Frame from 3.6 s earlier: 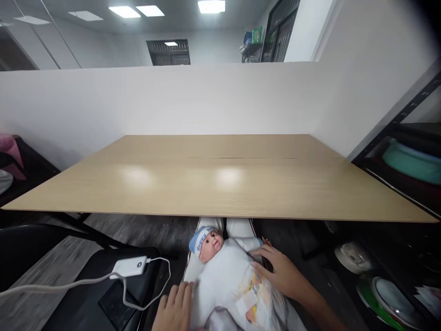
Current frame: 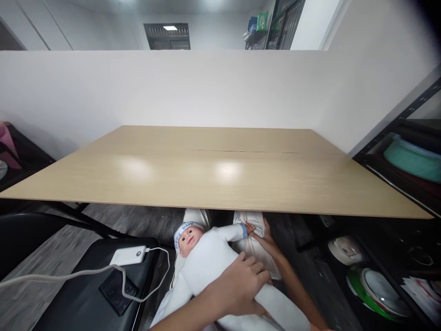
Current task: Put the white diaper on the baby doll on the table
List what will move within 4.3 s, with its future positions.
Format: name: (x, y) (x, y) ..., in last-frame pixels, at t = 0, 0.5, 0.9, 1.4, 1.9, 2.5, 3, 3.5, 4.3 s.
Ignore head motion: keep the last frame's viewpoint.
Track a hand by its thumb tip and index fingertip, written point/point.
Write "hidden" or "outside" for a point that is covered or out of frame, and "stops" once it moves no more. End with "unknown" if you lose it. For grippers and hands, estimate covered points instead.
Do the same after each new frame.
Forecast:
baby doll in white outfit: (217, 267) (217, 266) (218, 267) (214, 267) (218, 254) (236, 200) (235, 201) (229, 166) (227, 146)
white diaper: (258, 243) (251, 220) stops
left hand: (269, 317)/(266, 283) (269, 316)/(266, 285) (269, 318)/(265, 284) (270, 319)/(270, 285) (197, 250)/(192, 238) (207, 188)/(205, 179) (202, 190)/(199, 182) (206, 161)/(203, 158) (203, 146)/(200, 141)

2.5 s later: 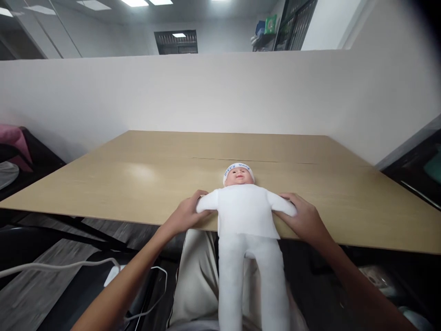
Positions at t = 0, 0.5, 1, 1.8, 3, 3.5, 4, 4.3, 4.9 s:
baby doll in white outfit: (247, 225) (245, 224) (238, 178) (235, 155) stops
white diaper: (265, 250) (265, 250) (265, 250) (265, 250) (265, 250) (264, 274) (255, 241) (238, 239) (236, 236)
left hand: (213, 210)/(210, 197) (207, 209)/(204, 199) (212, 173)/(208, 168) (209, 155)/(206, 149) (238, 238)/(239, 229) unknown
right hand: (276, 207)/(277, 199) (281, 214)/(282, 209) (262, 175)/(265, 175) (257, 155)/(259, 152) (279, 253)/(279, 249) (274, 267)/(270, 267) (262, 264)/(261, 240) (241, 245)/(244, 230) (240, 225)/(239, 210)

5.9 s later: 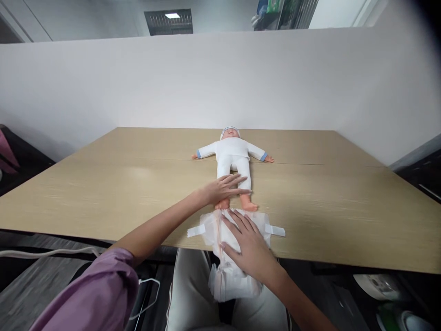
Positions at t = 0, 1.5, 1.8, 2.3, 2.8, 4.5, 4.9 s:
baby doll in white outfit: (233, 154) (231, 140) (231, 141) (230, 154) (230, 154) (230, 164) (230, 164)
white diaper: (233, 252) hidden (230, 181) (230, 181) (230, 181) (232, 172) (232, 177)
left hand: (219, 197)/(248, 191) (241, 143)/(242, 130) (244, 157)/(246, 144) (213, 187)/(219, 177) (207, 191)/(221, 181) (223, 153)/(223, 161) (220, 155)/(221, 153)

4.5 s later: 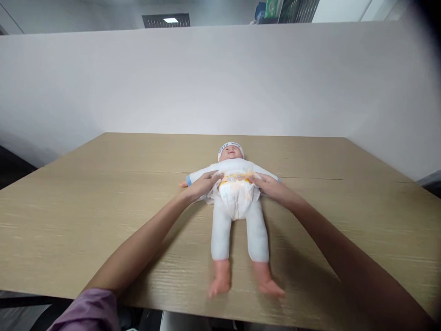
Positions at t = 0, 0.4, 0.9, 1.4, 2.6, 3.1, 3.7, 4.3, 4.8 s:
white diaper: (236, 194) (235, 198) (240, 201) (234, 203) (230, 203) (231, 204) (230, 201) (234, 202) (234, 199)
left hand: (225, 170)/(225, 178) (222, 173)/(222, 170) (259, 197)/(255, 182) (254, 197)/(252, 182) (198, 187)/(195, 195) (217, 174)/(216, 188) (215, 184)/(211, 182) (231, 223)/(220, 222) (229, 220)/(223, 222)

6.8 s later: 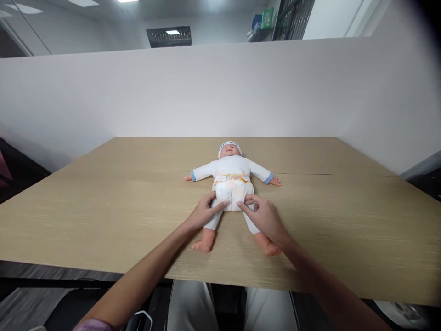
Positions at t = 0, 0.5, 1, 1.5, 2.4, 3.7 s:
baby doll in white outfit: (232, 174) (232, 174) (232, 174) (232, 174) (235, 180) outside
white diaper: (233, 192) (232, 192) (232, 190) outside stops
left hand: (228, 201)/(227, 197) (225, 197)/(228, 193) (224, 198)/(215, 192) (223, 193)/(227, 179) (214, 180)/(205, 180) outside
right hand: (239, 202)/(243, 205) (242, 201)/(244, 204) (243, 199)/(251, 197) (246, 194)/(241, 178) (255, 176)/(256, 176) outside

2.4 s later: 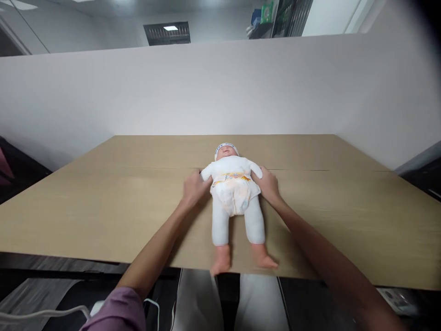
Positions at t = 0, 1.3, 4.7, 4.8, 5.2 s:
baby doll in white outfit: (233, 177) outside outside stops
left hand: (213, 176)/(204, 177) outside outside outside outside
right hand: (253, 172)/(254, 172) outside (283, 281)/(279, 264) (281, 282)/(280, 267) (290, 288)/(282, 277)

